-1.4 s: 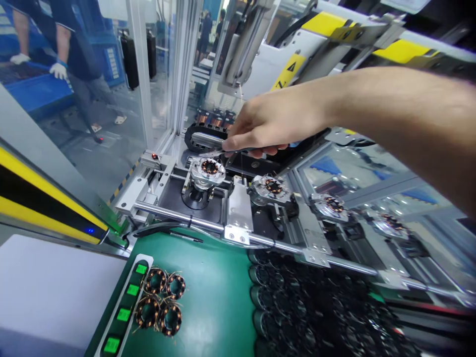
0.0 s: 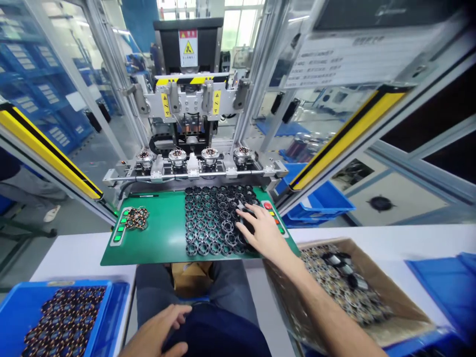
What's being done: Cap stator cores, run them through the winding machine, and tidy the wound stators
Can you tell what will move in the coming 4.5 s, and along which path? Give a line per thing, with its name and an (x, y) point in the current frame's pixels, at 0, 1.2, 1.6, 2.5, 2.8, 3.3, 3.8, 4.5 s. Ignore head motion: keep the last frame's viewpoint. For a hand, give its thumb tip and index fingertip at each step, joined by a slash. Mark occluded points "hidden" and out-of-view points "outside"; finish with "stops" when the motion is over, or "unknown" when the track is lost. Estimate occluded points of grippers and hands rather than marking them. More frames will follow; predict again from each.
copper-wound stator: (177, 154) (176, 156) (160, 183) hidden hidden hidden hidden hidden
copper-wound stator: (210, 152) (210, 152) (210, 152) (210, 152) (210, 152) (210, 150) (212, 153) (156, 202)
copper-wound stator: (242, 151) (242, 151) (242, 151) hidden hidden (245, 148) (243, 148) (222, 189)
left hand: (182, 346)/(189, 312) (152, 169)/(148, 163) (153, 169)/(147, 162) (125, 256)/(128, 248) (164, 195)/(164, 186) (212, 157)/(207, 151) (215, 159)/(211, 153) (161, 208)/(156, 217)
right hand: (239, 221)/(235, 211) (164, 164)/(166, 160) (162, 188)/(164, 193) unknown

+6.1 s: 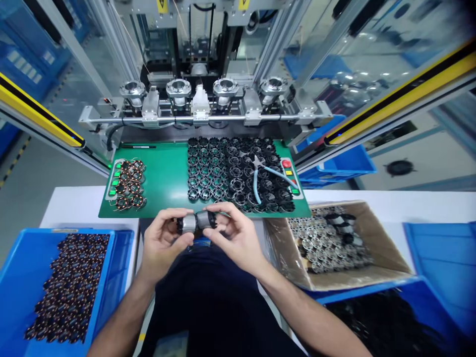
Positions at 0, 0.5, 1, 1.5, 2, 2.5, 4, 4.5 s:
black-capped stator core: (187, 224) (164, 214) (171, 207) (169, 199) (178, 203) (234, 54) (231, 81) (226, 81)
black-capped stator core: (206, 220) (281, 232) (310, 207) (323, 205) (322, 195) (286, 61) (272, 83) (274, 80)
left hand: (194, 234)/(185, 217) (170, 216)/(162, 202) (178, 207)/(170, 198) (175, 204)/(163, 191) (183, 206)/(178, 195) (237, 72)/(237, 51) (226, 99)/(232, 67) (206, 165)/(202, 146)
right hand: (201, 231)/(203, 211) (275, 237)/(280, 224) (302, 206)/(310, 200) (315, 207)/(323, 196) (314, 194)/(320, 189) (277, 75)/(280, 58) (277, 92)/(268, 76) (236, 139)/(237, 138)

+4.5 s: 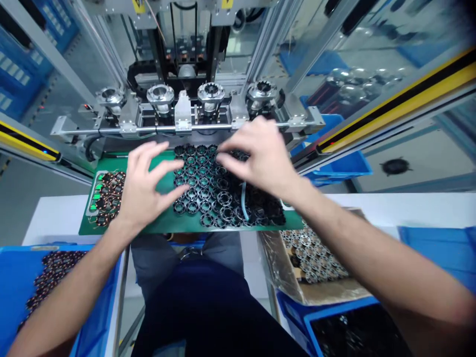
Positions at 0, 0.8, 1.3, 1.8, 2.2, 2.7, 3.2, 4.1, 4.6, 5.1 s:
black-capped stator core: (178, 206) (157, 227) (169, 221) (166, 218) (170, 218) (83, 118) (99, 91) (107, 104) (104, 102) (99, 100)
black-capped stator core: (192, 207) (324, 220) (301, 217) (325, 222) (310, 218) (274, 114) (155, 89) (151, 99) stops
left hand: (186, 183)/(182, 162) (162, 229)/(157, 215) (171, 223)/(165, 213) (169, 227)/(158, 210) (175, 221)/(171, 210) (98, 128)/(86, 109) (107, 104)/(105, 89) (116, 115)/(109, 94) (111, 113)/(109, 97) (97, 120)/(65, 77)
right hand: (219, 153)/(220, 151) (310, 229)/(333, 209) (293, 220)/(302, 212) (315, 224)/(324, 219) (295, 218)/(304, 211) (264, 128)/(278, 104) (159, 99)/(150, 87) (156, 120)/(149, 92) (165, 98)/(162, 73) (243, 95)/(247, 73)

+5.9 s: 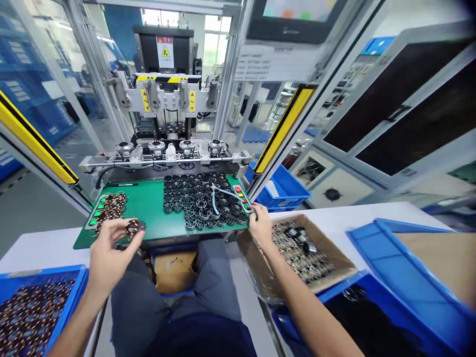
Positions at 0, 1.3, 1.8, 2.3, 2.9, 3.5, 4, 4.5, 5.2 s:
copper-wound stator: (134, 228) (200, 251) (195, 256) (190, 265) (182, 274) (178, 270) (179, 272) (180, 277) (189, 284)
left hand: (141, 231)/(129, 225) (184, 279)/(185, 284) (183, 265)/(183, 271) (179, 269)/(179, 278) (190, 281)/(182, 252) (185, 269)/(178, 258) (188, 267)/(181, 260) (186, 270)/(190, 277) (202, 300)/(204, 292)
right hand: (243, 206)/(247, 202) (196, 252)/(198, 242) (193, 256)/(192, 248) (190, 265)/(190, 248) (183, 280)/(184, 252) (185, 270)/(187, 262) (180, 264)/(181, 260) (187, 275)/(188, 276) (212, 301)/(200, 309)

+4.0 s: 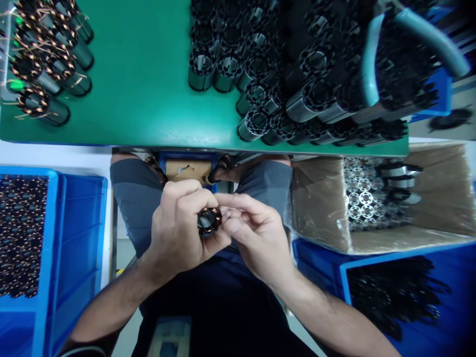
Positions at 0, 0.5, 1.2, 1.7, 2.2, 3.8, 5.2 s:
copper-wound stator: (42, 104) (42, 104) hidden hidden hidden (67, 124) (246, 217)
copper-wound stator: (209, 220) (210, 226) (234, 250) (239, 245) (244, 240) (158, 94) (158, 94)
left hand: (232, 217)/(219, 205) (222, 215)/(226, 224) (255, 274)/(255, 257) (249, 251)/(263, 245) (242, 250)/(263, 247) (67, 118)/outside (206, 197)/(206, 208)
right hand: (219, 217)/(214, 199) (228, 230)/(229, 231) (284, 290)/(258, 302) (256, 255)/(272, 269) (259, 263)/(284, 270) (225, 253)/(217, 243) (256, 219)/(245, 183)

